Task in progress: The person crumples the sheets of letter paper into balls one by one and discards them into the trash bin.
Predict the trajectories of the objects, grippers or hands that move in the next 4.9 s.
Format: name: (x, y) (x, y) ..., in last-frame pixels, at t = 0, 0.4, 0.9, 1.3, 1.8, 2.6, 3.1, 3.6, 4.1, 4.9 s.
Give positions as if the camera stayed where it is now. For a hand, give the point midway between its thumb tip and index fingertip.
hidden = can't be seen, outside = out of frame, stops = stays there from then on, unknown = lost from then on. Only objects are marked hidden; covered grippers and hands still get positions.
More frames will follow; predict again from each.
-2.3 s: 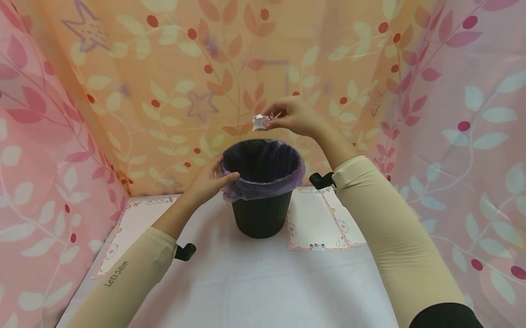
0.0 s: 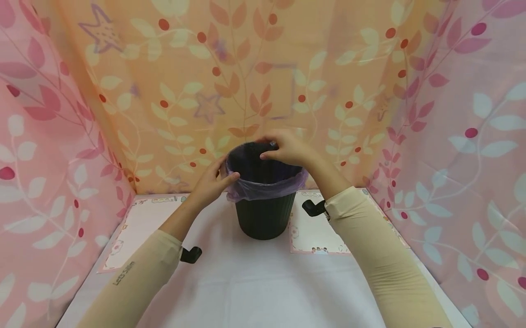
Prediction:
pink-bordered letter paper: (143, 228) (143, 228) (143, 228) (143, 228) (143, 228) (143, 228) (143, 228) (143, 228) (158, 229) (182, 242)
left hand: (231, 164) (225, 168) (208, 178) (192, 194) (168, 208) (138, 231) (127, 240) (126, 248) (132, 254) (153, 268)
right hand: (256, 150) (252, 157) (241, 169) (229, 183) (210, 202) (194, 221) (193, 228) (195, 233) (198, 230) (205, 228)

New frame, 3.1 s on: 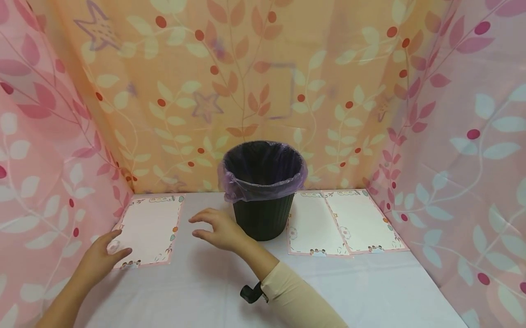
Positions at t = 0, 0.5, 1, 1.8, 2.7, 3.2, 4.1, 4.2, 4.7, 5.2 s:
pink-bordered letter paper: (149, 231) (149, 231) (152, 230) (176, 244) (182, 250) (182, 250) (184, 247) (183, 248) (184, 245) (174, 241)
left hand: (123, 241) (121, 249) (128, 254) (149, 269) (158, 277) (157, 277) (157, 277) (157, 277) (157, 275) (140, 254)
right hand: (189, 229) (191, 234) (194, 231) (202, 229) (208, 227) (206, 228) (213, 219) (210, 221) (206, 227) (199, 219)

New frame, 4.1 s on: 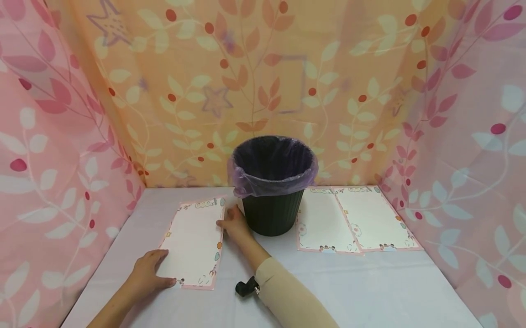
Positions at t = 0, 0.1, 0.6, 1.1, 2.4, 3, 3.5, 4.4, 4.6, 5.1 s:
pink-bordered letter paper: (194, 241) (194, 242) (194, 239) (184, 235) (191, 221) (226, 220) (257, 218) (273, 206) (275, 206) (264, 233)
left hand: (168, 269) (169, 269) (168, 268) (152, 246) (151, 233) (182, 232) (211, 229) (235, 228) (240, 232) (245, 236)
right hand: (222, 214) (219, 216) (215, 221) (209, 214) (223, 208) (266, 209) (297, 210) (298, 218) (287, 226) (269, 243)

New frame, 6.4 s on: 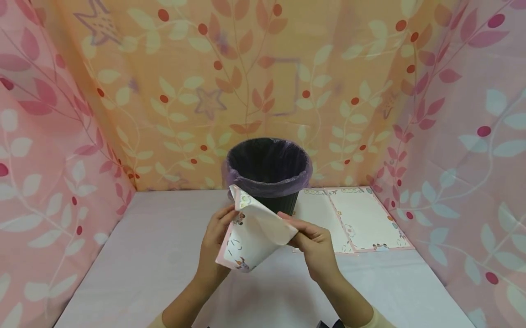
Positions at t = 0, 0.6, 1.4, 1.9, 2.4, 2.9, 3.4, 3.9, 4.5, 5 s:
pink-bordered letter paper: (255, 231) (254, 224) (247, 221) (261, 234) (251, 239) (267, 237) (265, 242) (261, 248) (267, 242) (261, 242)
left hand: (242, 226) (240, 222) (247, 229) (257, 239) (245, 233) (262, 241) (264, 244) (266, 251) (266, 252) (262, 248)
right hand: (285, 228) (274, 241) (268, 238) (256, 260) (260, 252) (274, 247) (272, 242) (265, 248) (274, 244) (268, 251)

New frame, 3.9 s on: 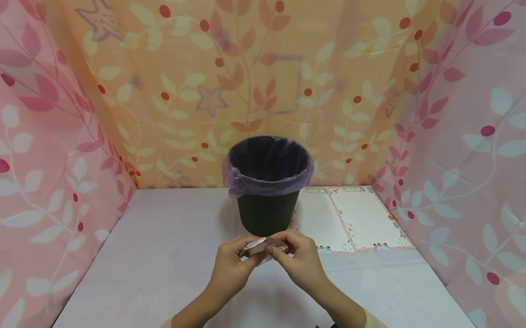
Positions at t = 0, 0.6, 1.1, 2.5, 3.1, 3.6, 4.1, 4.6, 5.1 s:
pink-bordered letter paper: (261, 247) (267, 241) (261, 240) (261, 244) (264, 253) (268, 251) (264, 242) (262, 246) (259, 235)
left hand: (267, 249) (267, 251) (262, 247) (262, 242) (263, 255) (274, 257) (259, 240) (259, 245) (252, 236)

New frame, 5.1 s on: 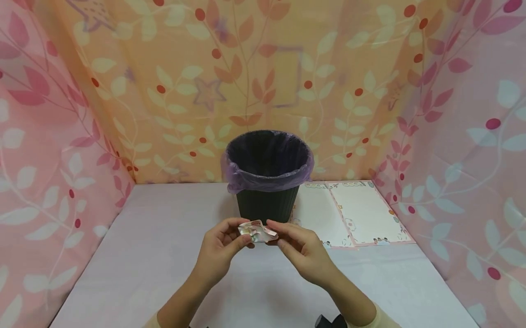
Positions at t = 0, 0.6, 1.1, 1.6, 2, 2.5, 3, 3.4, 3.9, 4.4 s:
pink-bordered letter paper: (258, 232) (265, 249) (252, 236) (263, 251) (255, 244) (254, 245) (257, 241) (260, 243) (262, 245) (262, 241)
left hand: (250, 233) (261, 251) (249, 237) (258, 249) (254, 238) (255, 241) (254, 239) (256, 245) stops
right hand: (269, 237) (267, 252) (263, 242) (263, 253) (261, 253) (259, 259) (263, 250) (262, 250) (266, 255) (265, 248)

